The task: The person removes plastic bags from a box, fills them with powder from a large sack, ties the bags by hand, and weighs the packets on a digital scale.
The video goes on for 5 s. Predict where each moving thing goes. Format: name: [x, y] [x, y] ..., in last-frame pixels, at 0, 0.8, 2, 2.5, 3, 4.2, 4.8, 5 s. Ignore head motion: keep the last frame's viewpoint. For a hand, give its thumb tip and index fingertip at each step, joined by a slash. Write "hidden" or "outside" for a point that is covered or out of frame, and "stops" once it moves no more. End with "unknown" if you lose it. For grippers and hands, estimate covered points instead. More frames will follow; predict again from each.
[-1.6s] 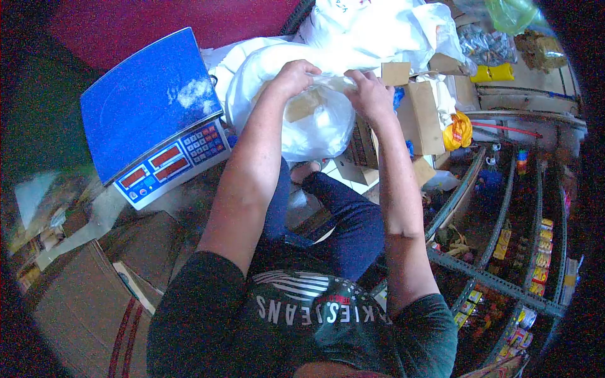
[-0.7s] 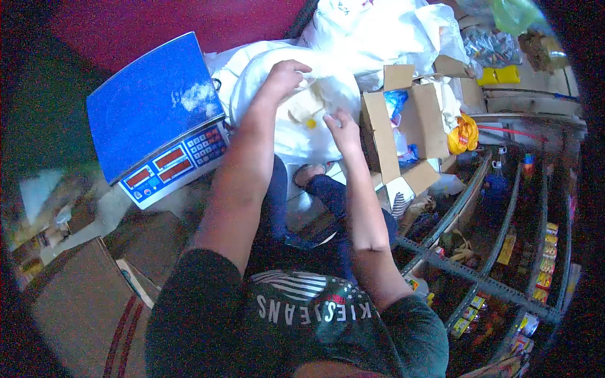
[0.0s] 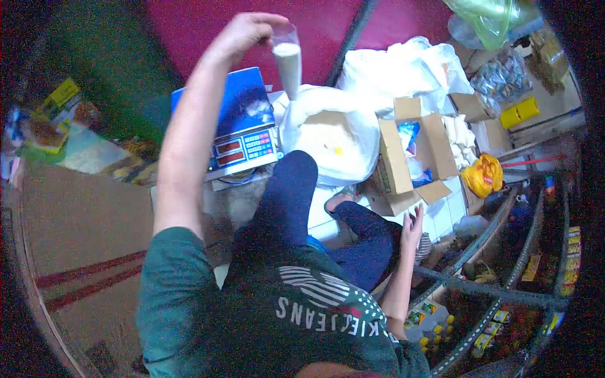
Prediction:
clear plastic bag of white powder: [288, 64] [206, 102] [219, 105] stops
cut plastic bottle scoop with yellow cap: [331, 147] [331, 147] [331, 147] [331, 147] [333, 144] [277, 108] [260, 103] [258, 103]
left hand: [271, 38]/[286, 25] [240, 99]/[245, 89] [331, 198]/[332, 190] [350, 208]/[352, 203] [359, 208]/[360, 205] unknown
right hand: [406, 215]/[420, 204] [405, 220]/[419, 212] [385, 216]/[394, 207] [338, 144]/[341, 138] [337, 149]/[338, 135] [287, 117]/[290, 103] [271, 108]/[269, 93] [272, 108]/[267, 92]

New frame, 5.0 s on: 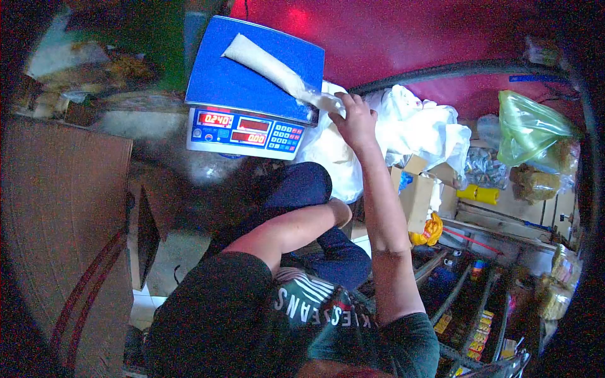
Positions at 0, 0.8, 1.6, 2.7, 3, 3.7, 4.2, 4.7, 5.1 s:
clear plastic bag of white powder: [267, 65] [267, 65] [267, 65] [267, 65] [264, 64] [288, 25] [280, 29] [258, 64] [277, 81]
cut plastic bottle scoop with yellow cap: [323, 101] [328, 99] [355, 139] [338, 163] stops
right hand: [333, 115]/[339, 95] [334, 112]/[342, 91] [350, 151]/[360, 136] [353, 276]/[364, 269] stops

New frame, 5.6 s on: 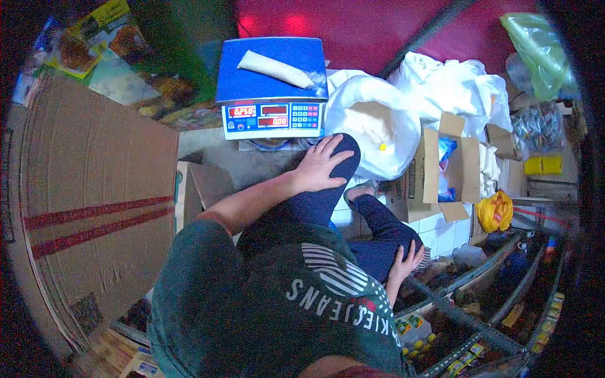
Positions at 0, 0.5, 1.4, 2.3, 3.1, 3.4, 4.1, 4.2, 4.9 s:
clear plastic bag of white powder: [275, 69] [277, 69] [351, 61] [411, 293] [407, 256] [406, 253] [405, 254] [405, 253] hidden
left hand: [342, 181]/[351, 152] [328, 98]/[323, 83] [375, 35]/[374, 38] [422, 282]/[428, 279] [370, 180]/[373, 174] [372, 183]/[374, 177] stops
right hand: [401, 248]/[414, 241] [402, 250]/[414, 243] [408, 246]/[426, 245] [411, 299]/[410, 299] [406, 260]/[404, 260] [410, 254]/[407, 255] [408, 256]/[404, 257] [409, 253]/[405, 255] [416, 274]/[405, 266]

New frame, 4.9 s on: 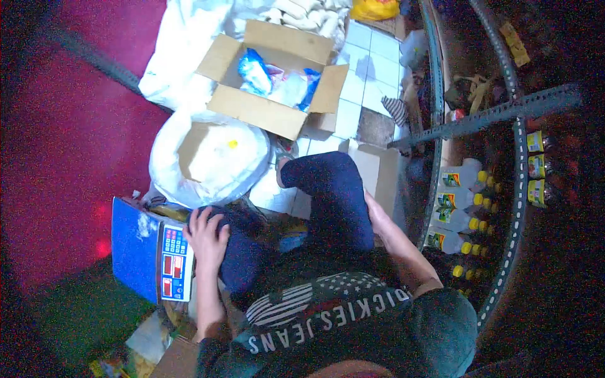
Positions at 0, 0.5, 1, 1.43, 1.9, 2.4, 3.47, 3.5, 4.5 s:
narrow clear plastic bag: hidden hidden hidden [282, 89] [270, 202] [266, 212] [292, 199] [288, 198] [280, 199]
left hand: [224, 227]/[218, 218] [257, 162]/[260, 153] [244, 153]/[243, 142] [244, 163]/[241, 150] [243, 208]/[245, 187] [247, 210]/[238, 188] [261, 203]/[266, 199] [257, 200]/[262, 196] [245, 189]/[245, 186]
right hand: [360, 184]/[348, 185] [288, 104]/[288, 91] [279, 77]/[281, 77] [285, 81]/[287, 78] [278, 196]/[271, 180] [280, 217]/[271, 204] [304, 193]/[297, 185] [303, 193]/[296, 184] [298, 185]/[298, 172]

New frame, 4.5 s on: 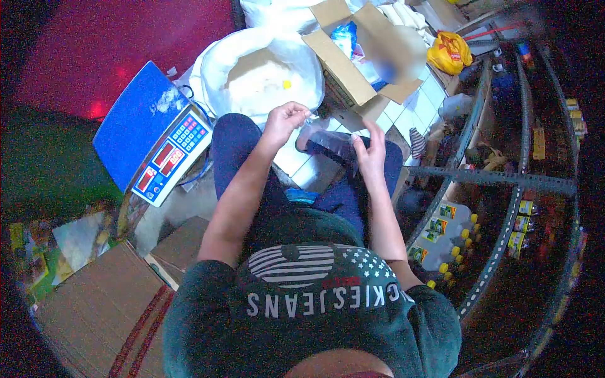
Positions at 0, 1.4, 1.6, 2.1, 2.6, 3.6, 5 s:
cut plastic bottle scoop with yellow cap: [275, 83] [275, 83] [275, 83] [275, 83] [275, 83] [259, 86] [274, 81]
narrow clear plastic bag: [333, 139] [304, 119] [312, 122] [299, 113] [250, 42] [290, 31] hidden
left hand: [307, 115]/[307, 113] [293, 113]/[290, 107] [302, 122]/[299, 119] [295, 111]/[293, 110] [241, 38]/[244, 27] [289, 42]/[290, 31] [223, 50]/[228, 43]
right hand: [356, 134]/[362, 124] [312, 117]/[317, 119] [318, 114]/[321, 115] [306, 114]/[310, 109] [288, 75]/[290, 69] [261, 83]/[264, 75] [284, 91]/[286, 73]

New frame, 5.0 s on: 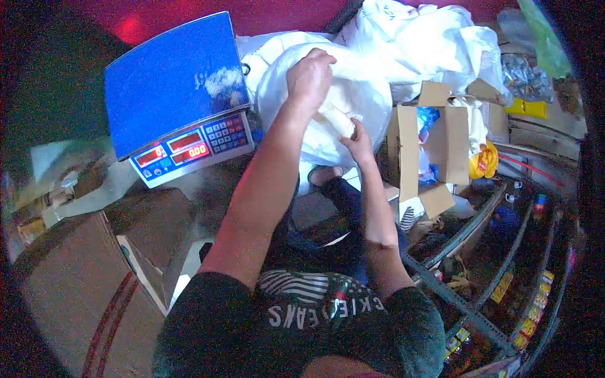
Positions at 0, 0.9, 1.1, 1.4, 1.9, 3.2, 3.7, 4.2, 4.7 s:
cut plastic bottle scoop with yellow cap: [337, 120] [362, 111] [362, 111] [363, 103] [360, 93] [337, 107] [331, 113] [324, 118] [357, 102]
narrow clear plastic bag: hidden [335, 105] [338, 108] [343, 111] [341, 105] [335, 89] [341, 81] [342, 85] [330, 95]
left hand: [323, 69]/[332, 64] [336, 100]/[349, 89] [339, 99]/[351, 92] [339, 93]/[348, 87] [337, 91]/[346, 81] [329, 82]/[335, 74] [333, 76]/[340, 69] [336, 71]/[348, 62] [328, 81]/[339, 73]
right hand: [341, 138]/[353, 119] [363, 131]/[379, 110] [364, 128]/[378, 108] [375, 115]/[382, 101] [381, 98]/[379, 82] [348, 115]/[349, 103] [300, 115]/[302, 103] [329, 133]/[336, 117] [354, 127]/[370, 108]

